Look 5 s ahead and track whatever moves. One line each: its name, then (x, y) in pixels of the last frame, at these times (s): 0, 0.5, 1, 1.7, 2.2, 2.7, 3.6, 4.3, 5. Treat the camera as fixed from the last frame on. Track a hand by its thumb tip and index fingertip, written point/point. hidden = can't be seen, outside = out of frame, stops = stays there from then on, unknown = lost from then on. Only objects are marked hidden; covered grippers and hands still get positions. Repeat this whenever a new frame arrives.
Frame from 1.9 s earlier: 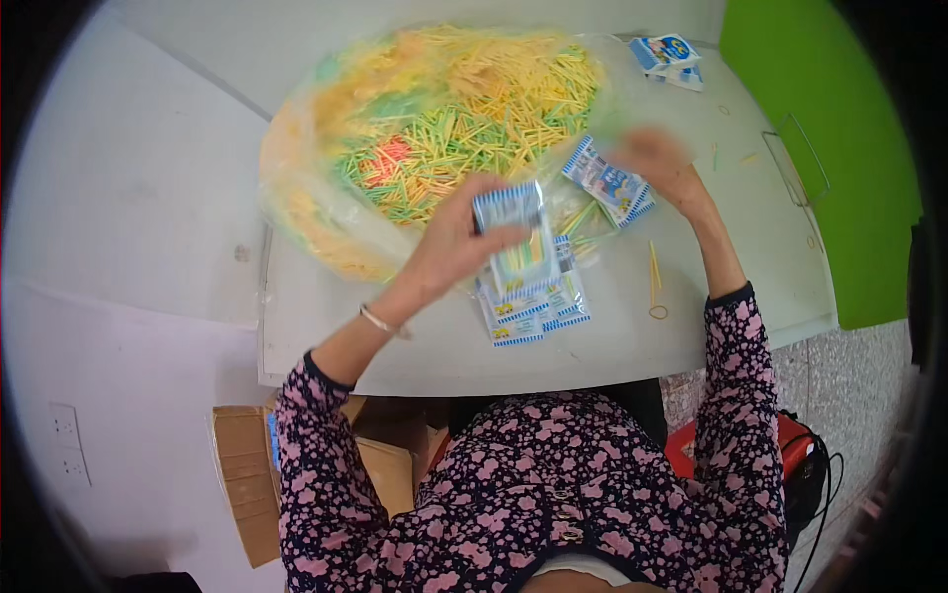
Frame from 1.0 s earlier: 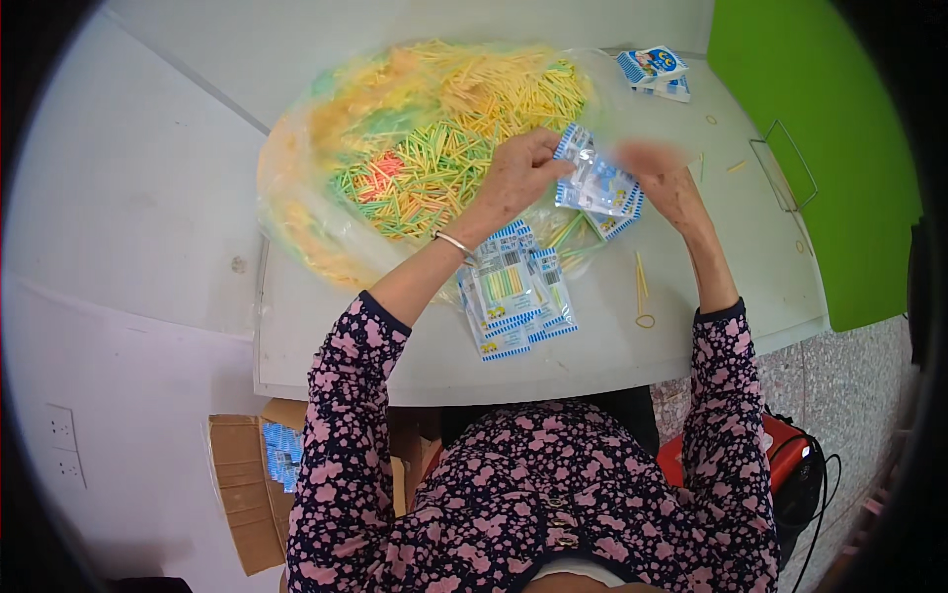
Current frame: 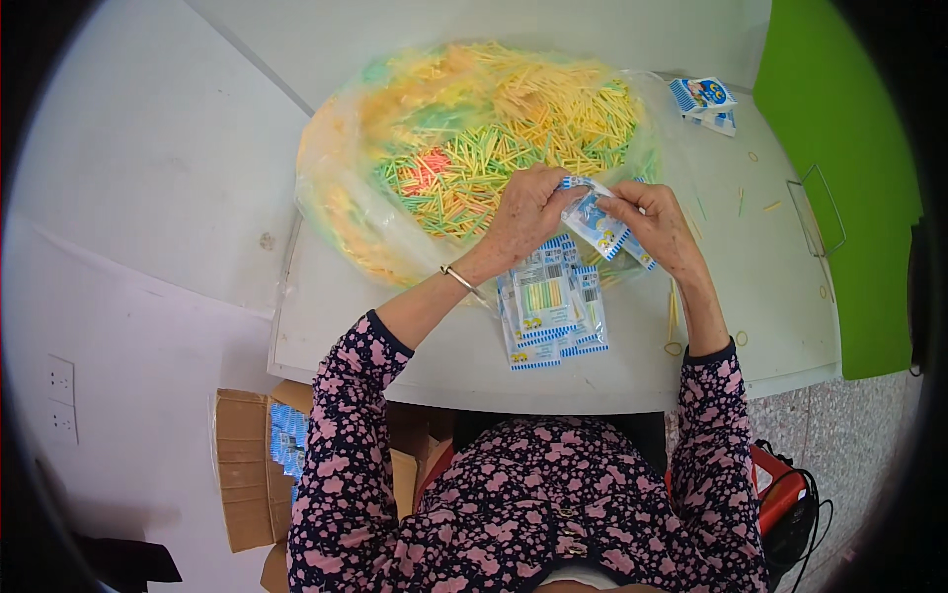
blue-striped clear candy packet: (595, 218) (622, 177) (625, 175) (602, 139) (465, 103) (524, 110) (527, 162) (524, 160) (522, 148)
bunch of colorful candy straws: hidden hidden hidden (483, 132) (501, 177) (468, 143) (470, 106) (466, 117) (522, 154)
left hand: (574, 192)/(569, 187) (462, 158)/(492, 139) (478, 151)/(495, 142) (493, 152)/(491, 154) (516, 162)/(526, 176) (480, 135)/(496, 143) (494, 97)/(524, 121) (490, 112)/(517, 121) (510, 131)/(511, 110)
right hand: (603, 204)/(608, 212) (641, 182)/(633, 190) (644, 181)/(635, 187) (618, 151)/(609, 158) (478, 107)/(474, 117) (540, 111)/(536, 117) (546, 165)/(538, 172) (540, 164)/(528, 165) (536, 152)/(524, 151)

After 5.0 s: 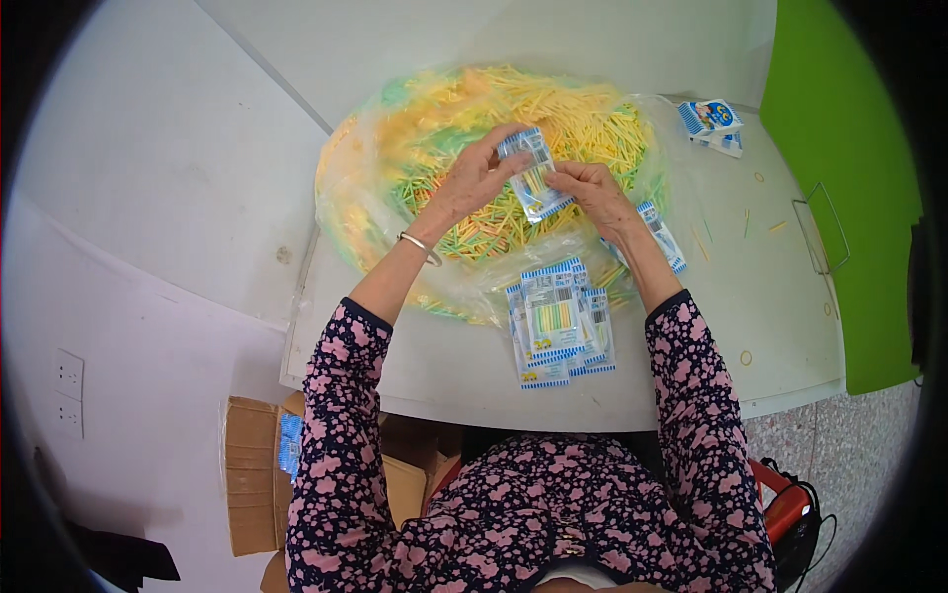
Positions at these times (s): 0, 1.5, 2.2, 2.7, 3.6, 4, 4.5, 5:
blue-striped clear candy packet: (535, 173) (580, 164) (546, 195) (552, 198) (553, 303) stops
blue-striped clear candy packet: (640, 248) (640, 248) (640, 248) (640, 248) (646, 241) (634, 221) (631, 218) (684, 187)
bunch of colorful candy straws: (535, 179) (582, 170) (550, 202) (554, 205) (555, 305) stops
few yellow candy straws: hidden hidden (513, 132) (546, 185) hidden hidden hidden hidden
left hand: (524, 157)/(524, 136) (509, 233)/(520, 226) (512, 124)/(500, 94) (542, 169)/(548, 166) (574, 237)/(568, 207) (608, 200)/(603, 201) (588, 181)/(587, 182) (577, 189)/(544, 179)
right hand: (548, 178)/(537, 176) (580, 170)/(568, 172) (549, 203)/(550, 213) (549, 211)/(539, 215) (660, 223)/(668, 218) (631, 210)/(629, 209) (636, 214)/(633, 224) (691, 185)/(685, 202)

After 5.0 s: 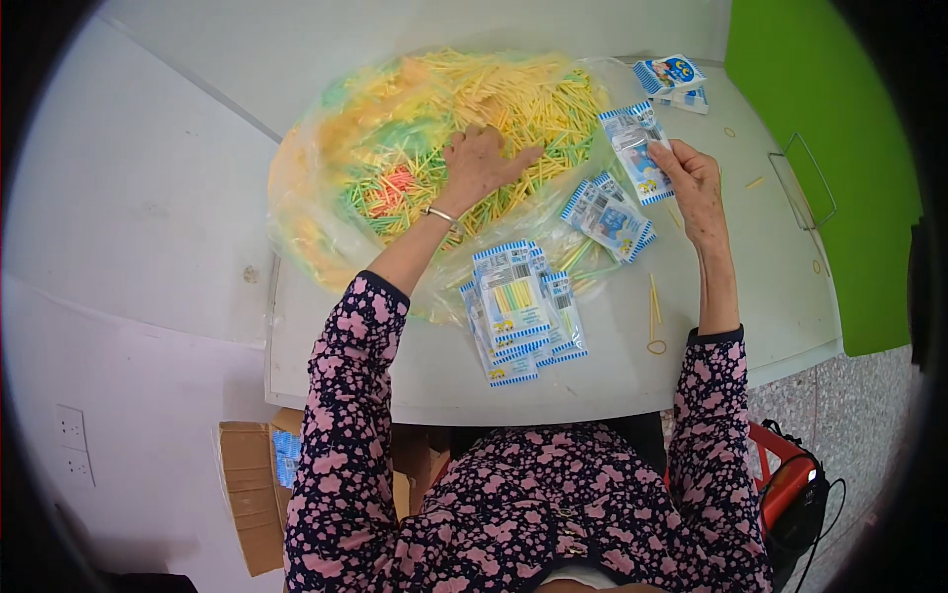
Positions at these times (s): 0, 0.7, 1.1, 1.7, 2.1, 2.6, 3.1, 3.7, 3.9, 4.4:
blue-striped clear candy packet: (641, 153) (632, 158) (626, 159) (571, 157) (555, 160) (543, 191) (545, 199) (523, 183) (521, 175) (532, 161)
bunch of green and yellow candy straws: hidden hidden (503, 130) (462, 111) (456, 118) (463, 113) (485, 129) (502, 157) (520, 176) (529, 170)
left hand: (532, 167)/(497, 160) (524, 168)/(522, 151) (515, 148)/(498, 144) (484, 124)/(490, 132) (472, 112)/(482, 117) (468, 83)/(509, 103) (511, 126)/(544, 147) (476, 108)/(494, 113) (495, 112)/(510, 110) (528, 147)/(524, 116)
right hand: (653, 148)/(649, 167) (644, 151)/(641, 172) (636, 154)/(636, 175) (585, 151)/(581, 165) (564, 155)/(563, 165) (555, 183)/(543, 189) (554, 189)/(540, 198) (536, 176)/(522, 179) (537, 169)/(523, 175) (545, 164)/(529, 158)

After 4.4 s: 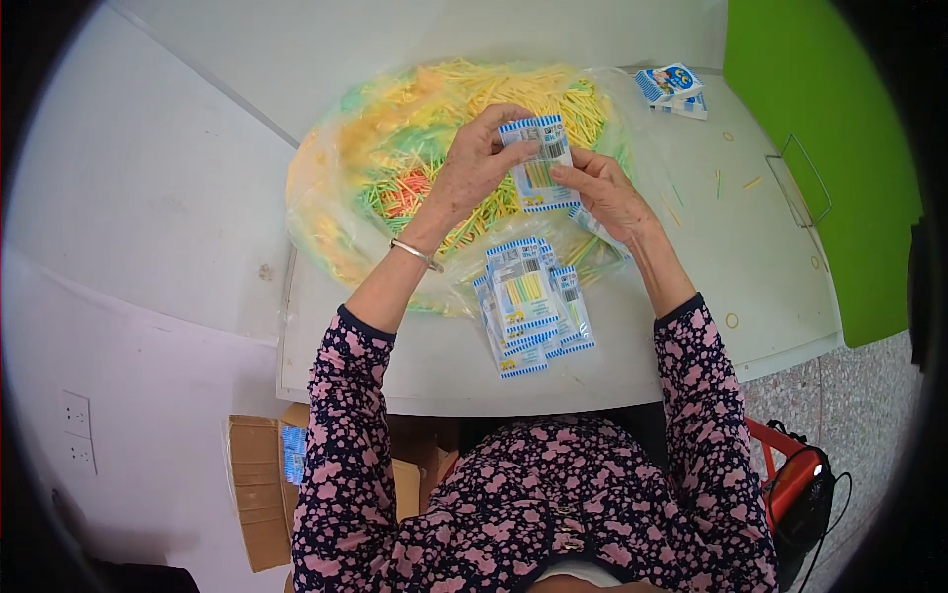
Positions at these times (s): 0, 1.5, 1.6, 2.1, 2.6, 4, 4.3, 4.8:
blue-striped clear candy packet: (541, 163) (517, 278) stops
blue-striped clear candy packet: hidden (590, 191) (590, 191) (589, 210) (603, 195) (638, 158) (595, 169) (557, 175)
bunch of green and yellow candy straws: (538, 172) (517, 281) stops
bunch of yellow candy straws: hidden hidden hidden hidden hidden hidden (504, 133) (484, 127)
left hand: (537, 150)/(533, 122) (580, 182)/(572, 168) (578, 181)/(572, 173) (573, 185)/(568, 186) (582, 175)/(582, 176) (527, 126)/(535, 111) (521, 128)/(529, 132) (496, 127)/(503, 132)
right hand: (552, 167)/(538, 161) (605, 186)/(605, 184) (601, 188)/(601, 185) (597, 200)/(602, 209) (613, 193)/(608, 200) (650, 167)/(645, 183) (613, 177)/(603, 187) (572, 182)/(563, 190)

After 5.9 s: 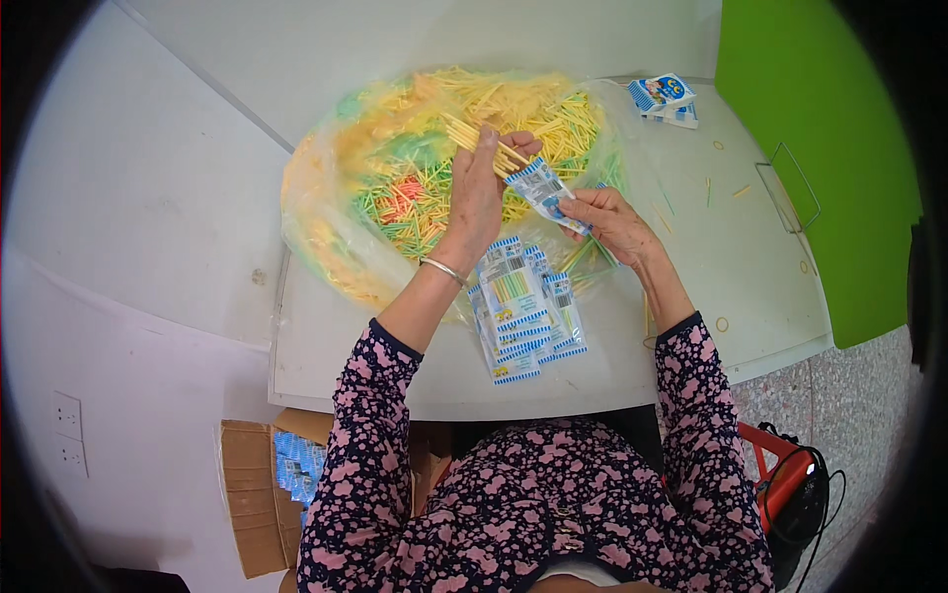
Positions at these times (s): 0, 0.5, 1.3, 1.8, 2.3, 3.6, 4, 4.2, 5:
blue-striped clear candy packet: (547, 197) (547, 202) (543, 194) (544, 205) (549, 219) (554, 234) (557, 224) (561, 216) (540, 234)
bunch of yellow candy straws: (486, 145) (515, 165) (545, 201) (546, 213) (551, 226) (554, 241) (557, 231) (561, 223) (542, 239)
left hand: (491, 128)/(524, 138) (521, 149)/(545, 155) (539, 176)/(535, 157) (554, 193)/(546, 163) (526, 174)/(531, 184) (546, 220)/(534, 212) (531, 171)/(526, 172) (482, 135)/(468, 125) (539, 226)/(531, 204)
right hand: (561, 203)/(553, 215) (557, 205)/(544, 207) (554, 206)/(539, 191) (547, 220)/(538, 218) (554, 230)/(549, 233) (553, 243)/(568, 245) (559, 237)/(554, 236) (562, 228)/(556, 228) (592, 221)/(589, 213)

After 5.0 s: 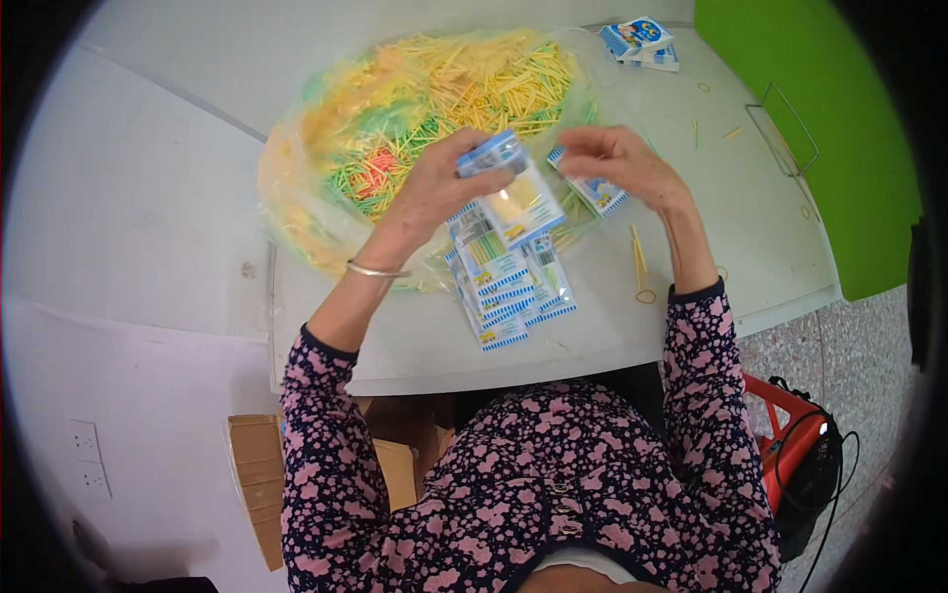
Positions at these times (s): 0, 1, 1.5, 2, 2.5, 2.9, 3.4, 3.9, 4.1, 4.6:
blue-striped clear candy packet: (511, 190) (495, 238) stops
blue-striped clear candy packet: (590, 178) (592, 166) (582, 151) (590, 145) (596, 142) (584, 165) (566, 181) (570, 173) (603, 137) (627, 123)
bunch of yellow candy straws: (514, 196) (494, 234) stops
left hand: (510, 182)/(502, 161) (545, 170)/(529, 134) (570, 160)/(558, 143) (560, 162)/(547, 129) (553, 168)/(540, 163) (567, 147)/(558, 139) (550, 156)/(541, 160) (538, 135)/(539, 142) (492, 94)/(497, 86) (517, 105)/(531, 85)
right hand: (570, 172)/(568, 164) (612, 150)/(620, 148) (604, 140)/(606, 139) (615, 132)/(615, 131) (626, 132)/(622, 136) (597, 154)/(593, 158) (571, 165)/(568, 172) (583, 158)/(581, 173) (615, 136)/(607, 147) (639, 125)/(627, 130)

